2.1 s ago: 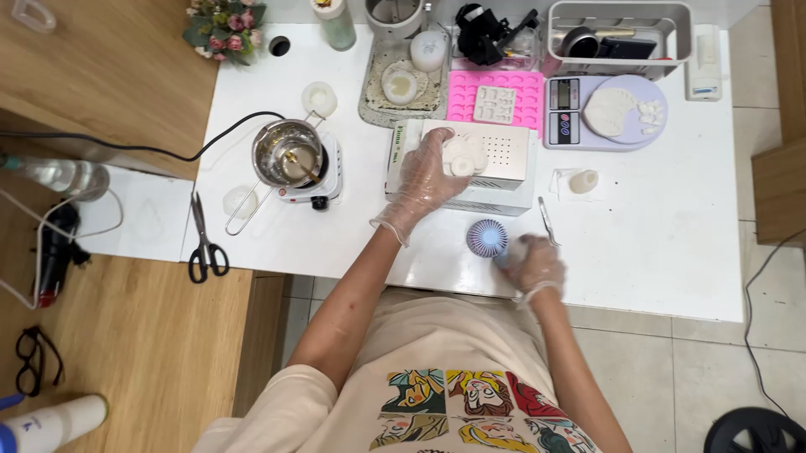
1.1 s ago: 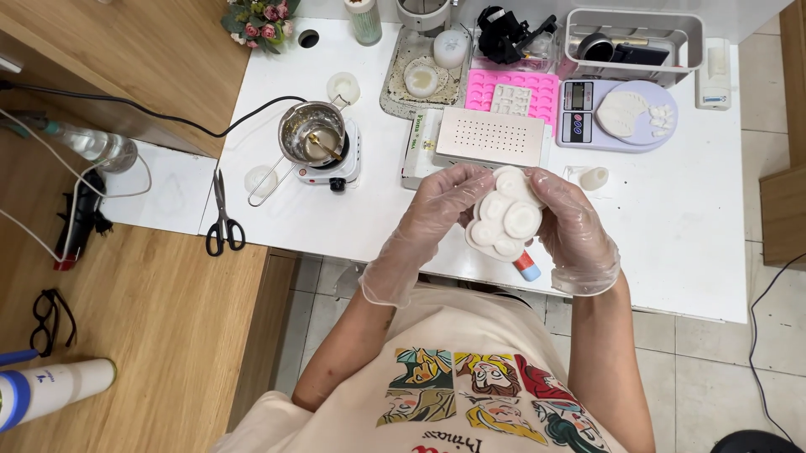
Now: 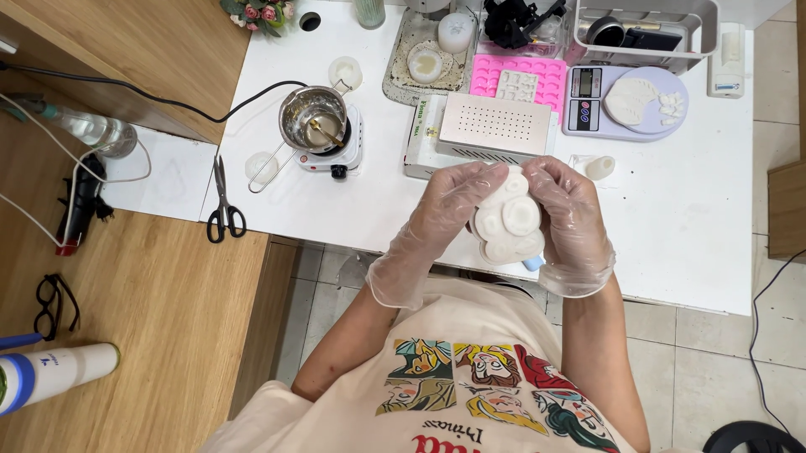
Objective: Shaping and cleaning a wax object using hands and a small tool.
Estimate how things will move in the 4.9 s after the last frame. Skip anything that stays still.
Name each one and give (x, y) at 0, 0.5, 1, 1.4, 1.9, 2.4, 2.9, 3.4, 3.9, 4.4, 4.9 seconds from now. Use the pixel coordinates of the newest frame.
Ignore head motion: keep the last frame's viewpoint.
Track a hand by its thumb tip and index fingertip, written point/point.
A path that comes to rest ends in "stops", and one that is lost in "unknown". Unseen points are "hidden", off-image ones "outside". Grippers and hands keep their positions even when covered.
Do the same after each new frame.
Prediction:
white silicone mold with round cavities: (509, 215) (507, 219) (505, 228) (507, 228) (507, 227) (504, 201) (497, 201) (497, 203) (496, 206) (505, 227) (510, 225)
left hand: (497, 172)/(510, 181) (497, 178)/(509, 190) (499, 188)/(510, 193) (499, 207)/(501, 207) (498, 202)/(499, 208) (484, 171)/(492, 178) (467, 161)/(482, 163) (469, 160)/(482, 166) (470, 164)/(481, 172) (494, 183)/(501, 196) (493, 209)/(499, 202)
right hand: (534, 170)/(523, 173) (526, 172)/(517, 179) (515, 179)/(504, 189) (517, 177)/(508, 188) (515, 180)/(507, 189) (539, 165)/(519, 176) (530, 173)/(507, 185) (533, 174)/(511, 194) (530, 172)/(510, 187) (509, 196)/(500, 203) (518, 190)/(510, 195)

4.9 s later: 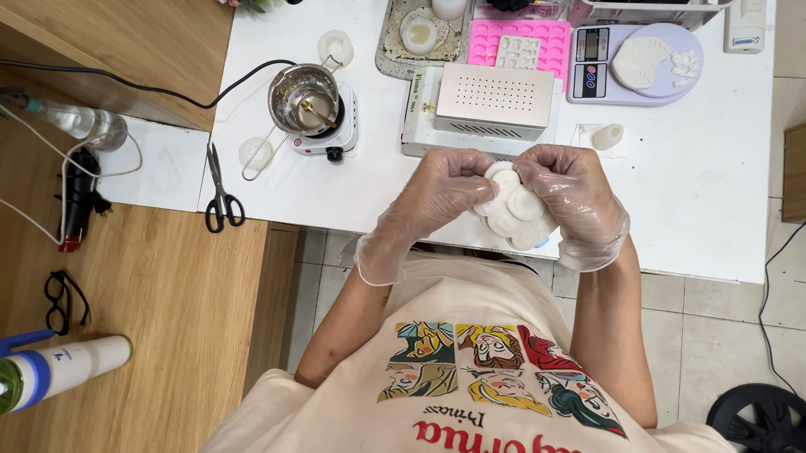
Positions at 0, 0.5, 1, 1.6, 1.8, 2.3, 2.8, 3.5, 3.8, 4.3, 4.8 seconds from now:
white silicone mold with round cavities: (513, 206) (509, 209) (506, 216) (506, 221) (506, 221) (502, 183) (498, 172) (497, 178) (494, 186) (488, 201) (483, 210)
left hand: (494, 191)/(500, 183) (488, 192)/(497, 188) (488, 191)/(487, 189) (486, 196)/(486, 194) (487, 193)/(486, 193) (468, 147)/(479, 158) (470, 155)/(487, 145) (492, 169)/(497, 168) (493, 172)/(498, 173) (480, 153)/(497, 165) (484, 157)/(495, 171)
right hand: (521, 170)/(513, 176) (523, 185)/(512, 179) (513, 188)/(507, 190) (510, 194)/(505, 198) (511, 193)/(502, 194) (559, 130)/(520, 152) (542, 150)/(524, 163) (536, 148)/(522, 164) (532, 152)/(518, 166) (525, 161)/(511, 172) (516, 168)/(504, 181)

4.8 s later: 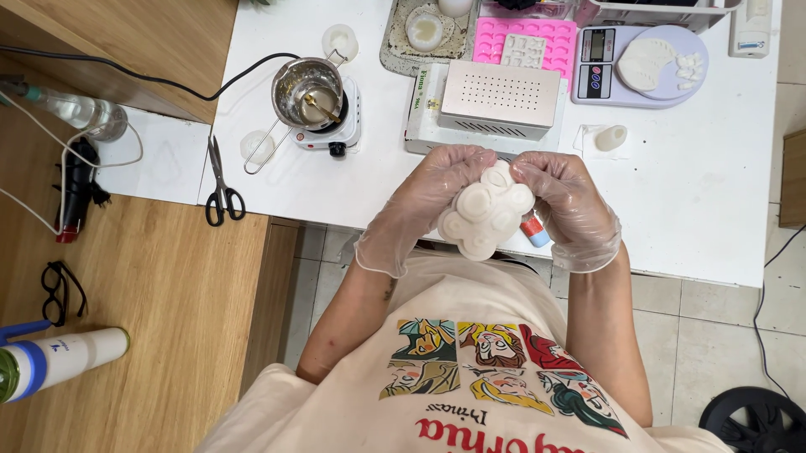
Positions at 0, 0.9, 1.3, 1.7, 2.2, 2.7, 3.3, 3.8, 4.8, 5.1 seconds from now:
white silicone mold with round cavities: (487, 209) (473, 182) (472, 187) (476, 188) (484, 186) (481, 183) (480, 164) (491, 152) (505, 146) (512, 146)
small white wax piece: hidden hidden hidden hidden hidden hidden hidden hidden (504, 110) (488, 98)
left hand: (489, 156)/(499, 169) (464, 133)/(477, 147) (472, 142)/(475, 156) (474, 143)/(469, 162) (475, 141)/(473, 154) (475, 138)/(478, 152) (479, 114)/(483, 133) (491, 105)/(491, 120) (502, 119)/(501, 106) (482, 96)/(484, 93)
right hand: (521, 167)/(508, 180) (494, 165)/(494, 144) (479, 167)/(488, 156) (489, 166)/(497, 160) (511, 155)/(507, 153) (495, 170)/(498, 151) (495, 145)/(495, 122) (508, 133)/(501, 121) (515, 123)/(518, 117) (529, 126)/(531, 120)

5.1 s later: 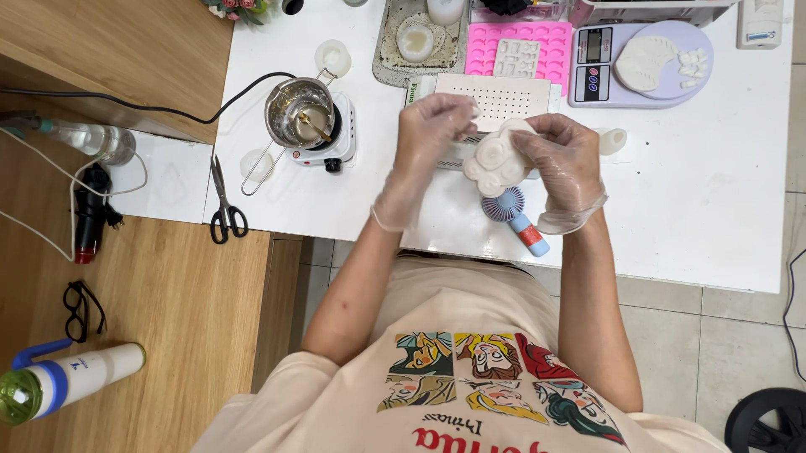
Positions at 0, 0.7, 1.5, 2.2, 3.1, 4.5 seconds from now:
white silicone mold with round cavities: (500, 157) (538, 154) (479, 171) (469, 179) (472, 188) (466, 180)
small white wax piece: (475, 111) (467, 110) (456, 108) stops
left hand: (469, 109)/(471, 105) (462, 116)/(466, 97) (473, 146)/(494, 141) (467, 150)/(492, 141) (475, 157)/(493, 162) (468, 150)/(482, 150)
right hand: (516, 137)/(518, 131) (562, 135)/(563, 129) (517, 154)/(507, 139) (478, 179)/(489, 144) (483, 173)/(495, 156) (485, 169)/(494, 138)

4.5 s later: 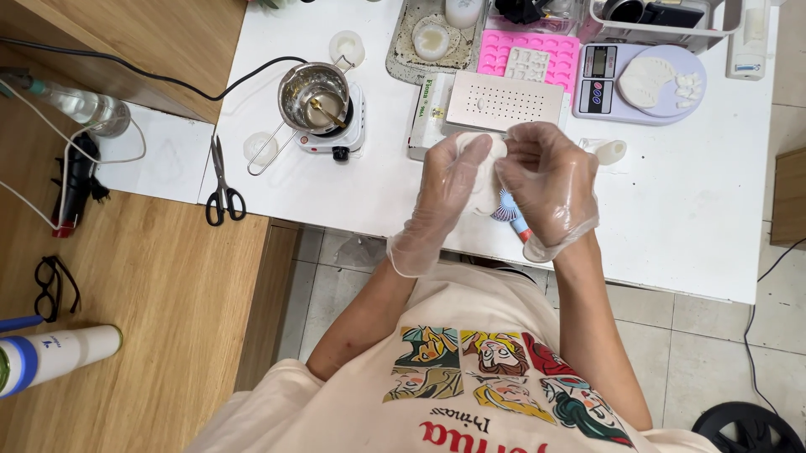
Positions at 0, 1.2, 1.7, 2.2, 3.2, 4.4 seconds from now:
white silicone mold with round cavities: (482, 171) (476, 172) (476, 174) (475, 177) (485, 185) (495, 150)
left hand: (487, 142)/(499, 144) (475, 141)/(488, 137) (479, 146)/(487, 149) (477, 149)/(487, 150) (491, 144)/(498, 150) (511, 169)/(500, 144)
right hand: (504, 161)/(514, 131) (488, 159)/(507, 142) (481, 155)/(494, 149) (483, 157)/(492, 156) (514, 171)/(508, 174) (531, 150)/(515, 160)

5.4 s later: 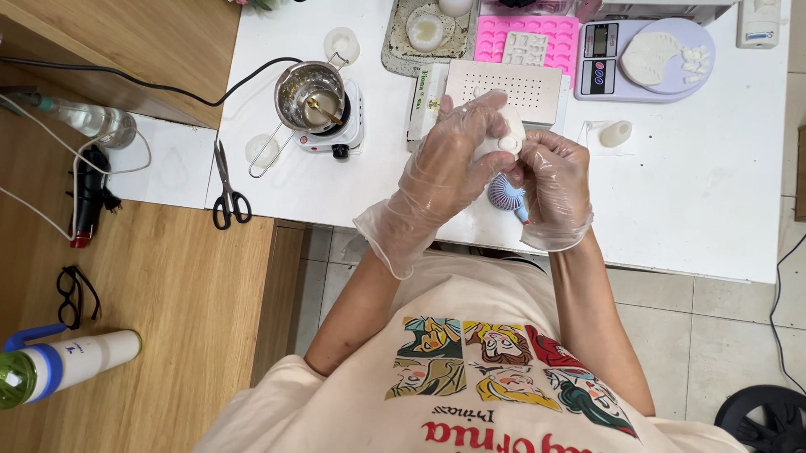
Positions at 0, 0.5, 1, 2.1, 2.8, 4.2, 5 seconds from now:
white silicone mold with round cavities: (501, 132) (503, 127) (514, 123) (578, 122) (529, 137) (498, 130) (483, 122)
left hand: (507, 158)/(501, 103) (505, 154)/(504, 92) (512, 147)/(509, 135) (463, 107)/(472, 99) (469, 113)/(512, 112) (500, 154)/(501, 119) (492, 146)/(485, 118)
right hand: (522, 148)/(515, 151) (520, 144)/(511, 149) (524, 139)/(514, 142) (616, 146)/(605, 145) (580, 143)/(568, 141) (529, 135)/(557, 130) (493, 153)/(516, 126)

